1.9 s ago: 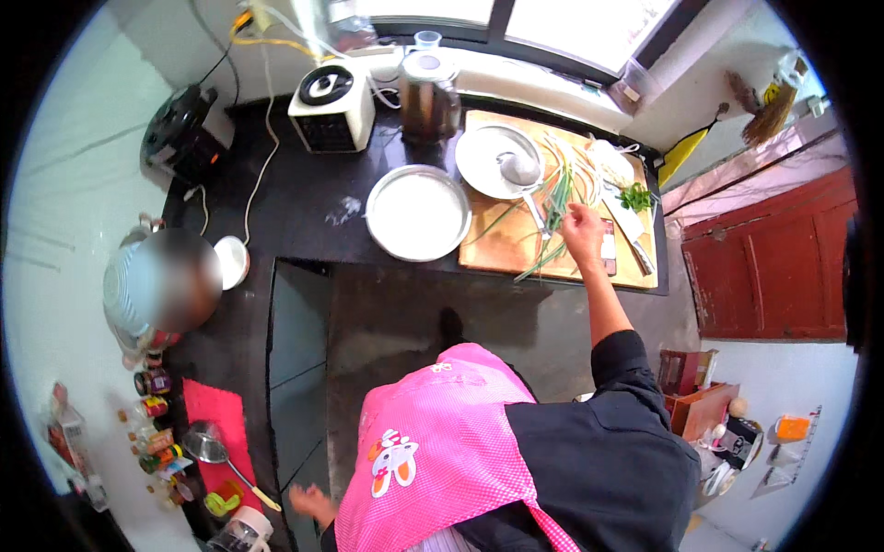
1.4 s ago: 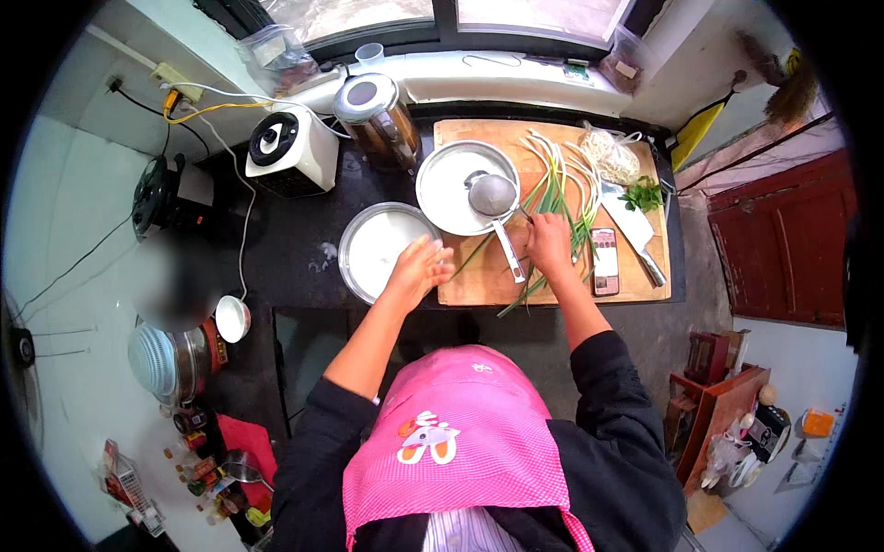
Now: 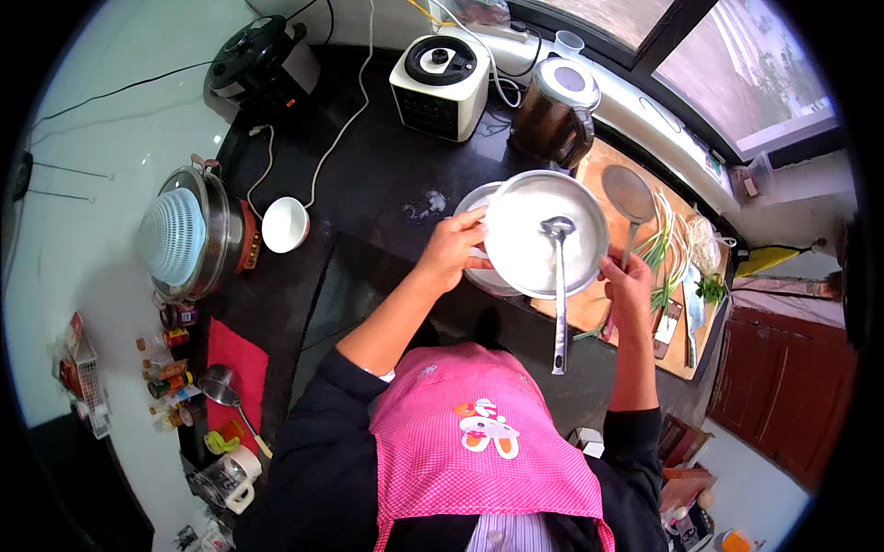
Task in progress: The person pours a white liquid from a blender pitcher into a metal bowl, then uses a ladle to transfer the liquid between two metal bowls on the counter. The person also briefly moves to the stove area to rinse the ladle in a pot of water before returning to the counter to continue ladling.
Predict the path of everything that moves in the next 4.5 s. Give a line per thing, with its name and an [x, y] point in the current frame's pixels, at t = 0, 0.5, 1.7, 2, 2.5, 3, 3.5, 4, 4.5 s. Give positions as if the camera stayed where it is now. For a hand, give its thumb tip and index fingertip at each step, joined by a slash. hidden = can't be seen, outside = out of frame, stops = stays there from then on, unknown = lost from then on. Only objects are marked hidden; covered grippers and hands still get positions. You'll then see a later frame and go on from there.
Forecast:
metal bowl of white liquid: [546, 235] [395, 213] [393, 205] stops
metal ladle: [559, 283] [404, 253] [395, 242] [395, 242] [395, 242] [395, 242] [391, 242] [365, 241] [358, 240]
metal mesh strainer: [628, 193] [456, 167] [442, 200] [596, 251] [633, 266] [615, 245] [536, 231] [523, 229] [523, 239]
small white bowl: [286, 225] [286, 225] [282, 222] [369, 172] [603, 256] stops
left hand: [487, 228]/[493, 211] [347, 201]/[360, 199] [294, 241]/[299, 241] [363, 203]/[368, 209] [571, 261]/[569, 270] [498, 260]/[497, 263] [387, 258]/[392, 271] [353, 274]/[346, 297] [341, 268]/[335, 298]
right hand: [602, 259]/[600, 250] [454, 232]/[453, 227] [443, 260]/[437, 263] [554, 302]/[540, 291] [619, 313]/[618, 305] [601, 295]/[586, 289] [521, 313]/[513, 299] [497, 314]/[492, 301] [494, 320]/[488, 308]

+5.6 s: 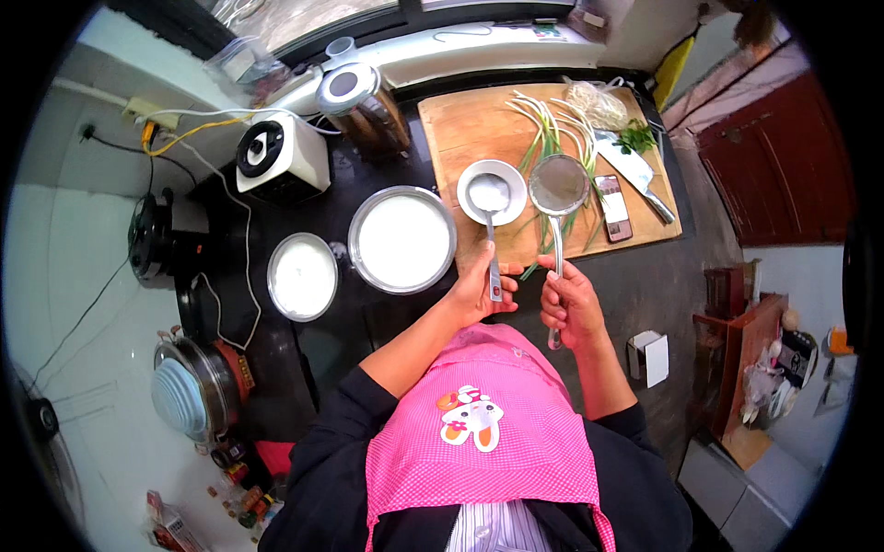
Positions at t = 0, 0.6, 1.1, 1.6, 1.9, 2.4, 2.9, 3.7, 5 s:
metal ladle: [492, 236] [485, 236] [485, 236] [483, 241] [479, 222] [314, 280] [319, 278] [300, 271] [314, 300]
metal mesh strainer: [558, 184] [364, 243] [418, 175] [535, 204] [546, 187] [319, 257] [315, 245] [310, 220] [329, 295]
left hand: [487, 245]/[514, 270] [319, 321]/[321, 309] [317, 313]/[322, 300] [328, 335]/[330, 326] [333, 342]/[334, 333] [332, 352]/[333, 344] [320, 359]/[322, 352] stops
right hand: [554, 275]/[543, 259] [417, 309]/[406, 300] [446, 287]/[442, 285] [508, 253]/[500, 257] [499, 266]/[498, 253] [371, 301]/[363, 279] [366, 294]/[363, 279] [350, 290]/[349, 273] [380, 309]/[364, 293]

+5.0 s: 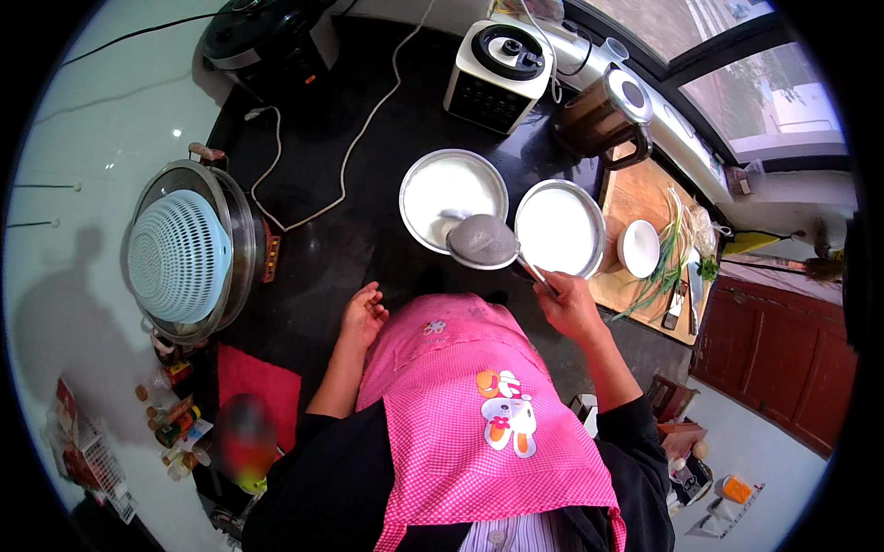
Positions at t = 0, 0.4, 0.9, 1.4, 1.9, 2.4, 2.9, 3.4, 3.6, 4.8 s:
metal bowl of white liquid: [453, 201] [453, 201] [453, 201] [453, 201] [453, 201] [453, 201] [453, 201] [453, 201] [453, 201] [436, 196]
metal ladle: [497, 244] [492, 216] [486, 240] [494, 208] [486, 236] [486, 221] [484, 225] [544, 237] [618, 266] [630, 283]
metal mesh strainer: [482, 240] [459, 199] [501, 181] [517, 160] [499, 180] [527, 181] [474, 236] [617, 231] [676, 280] [641, 268]
left hand: [371, 291]/[374, 283] [371, 292]/[373, 284] [374, 290]/[377, 282] [371, 288]/[374, 279] [369, 290]/[371, 281] [371, 285]/[374, 276] [376, 271]/[379, 262] [390, 245]/[389, 233] [403, 240]/[402, 229] [393, 225]/[393, 236]
right hand: [540, 288]/[530, 264] [529, 250]/[519, 226] [516, 275]/[510, 258] [520, 258]/[515, 235] [504, 269]/[502, 251] [514, 277]/[511, 255] [515, 290]/[514, 260] [570, 301]/[561, 277] [617, 320]/[616, 300] [653, 311]/[651, 307]

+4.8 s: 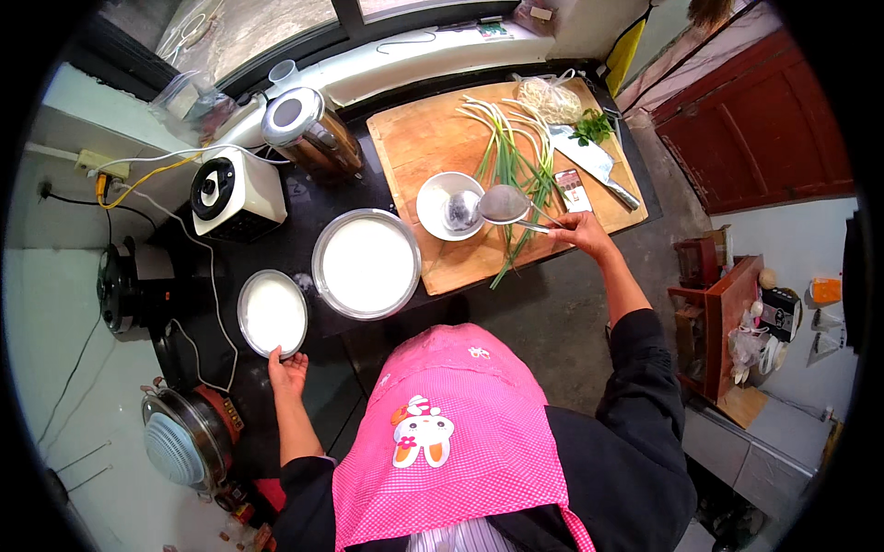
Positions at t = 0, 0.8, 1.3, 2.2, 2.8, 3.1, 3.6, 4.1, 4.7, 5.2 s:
metal bowl of white liquid: [272, 313] [274, 313] [277, 311] [263, 294] [278, 270] stops
metal mesh strainer: [503, 204] [505, 153] [368, 249] [339, 278] [352, 265] [358, 263] [364, 265] stops
left hand: [277, 345]/[287, 350] [285, 343]/[289, 343] [281, 340]/[280, 332] [259, 335]/[251, 317] [263, 313]/[253, 289] [266, 311]/[255, 285] [267, 313]/[257, 287] [264, 315]/[251, 288] stops
right hand: [549, 234]/[550, 229] [536, 239]/[525, 225] [418, 318]/[407, 308] [385, 329]/[374, 326] [390, 317]/[381, 313] [395, 317]/[385, 311] [398, 318]/[389, 313] stops

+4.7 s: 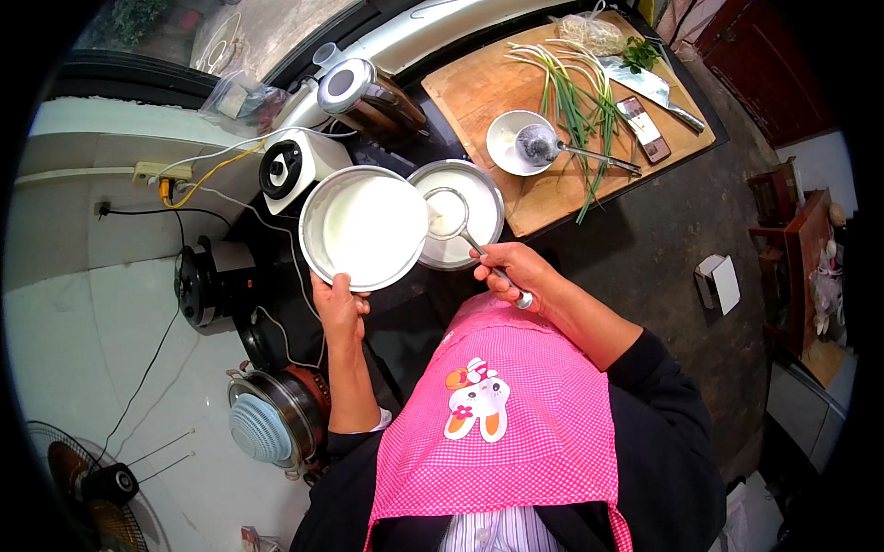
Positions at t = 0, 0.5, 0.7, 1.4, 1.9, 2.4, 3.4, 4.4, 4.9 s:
metal bowl of white liquid: [363, 228] [363, 229] [365, 231] [356, 264] [361, 270] [354, 272] stops
left hand: [346, 273]/[332, 253] [346, 274]/[334, 255] [351, 276]/[339, 257] [363, 299]/[350, 291] [366, 300]/[359, 295] [446, 246]/[436, 232] [580, 166]/[580, 164] [535, 238]/[537, 201] [370, 329]/[376, 327]
right hand: [486, 260]/[477, 258] [486, 260]/[477, 260] [486, 259]/[477, 259] [497, 252]/[482, 249] [500, 248]/[485, 246] [497, 254]/[487, 257] [482, 236]/[479, 251] [492, 250]/[482, 252] [497, 251]/[482, 251]

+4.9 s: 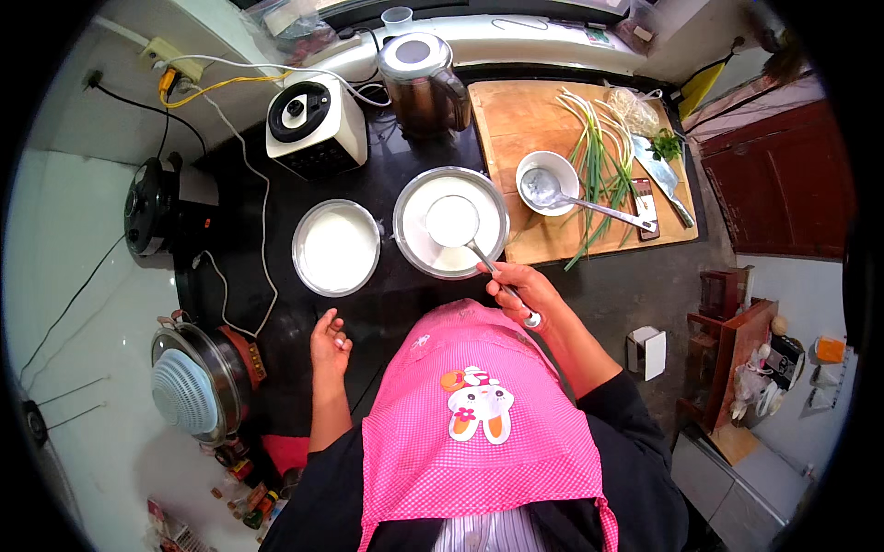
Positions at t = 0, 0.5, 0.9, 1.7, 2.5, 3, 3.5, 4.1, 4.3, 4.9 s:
metal mesh strainer: [452, 221] [485, 218] [485, 223] [485, 229] stops
left hand: [329, 312]/[334, 311] [349, 309]/[352, 306] [368, 336]/[369, 333] [385, 359]/[386, 357] [392, 370]/[393, 368] [394, 374]/[394, 372] stops
right hand: [499, 275]/[482, 270] [533, 272]/[518, 266] [544, 264]/[529, 263] [550, 257]/[536, 258] stops

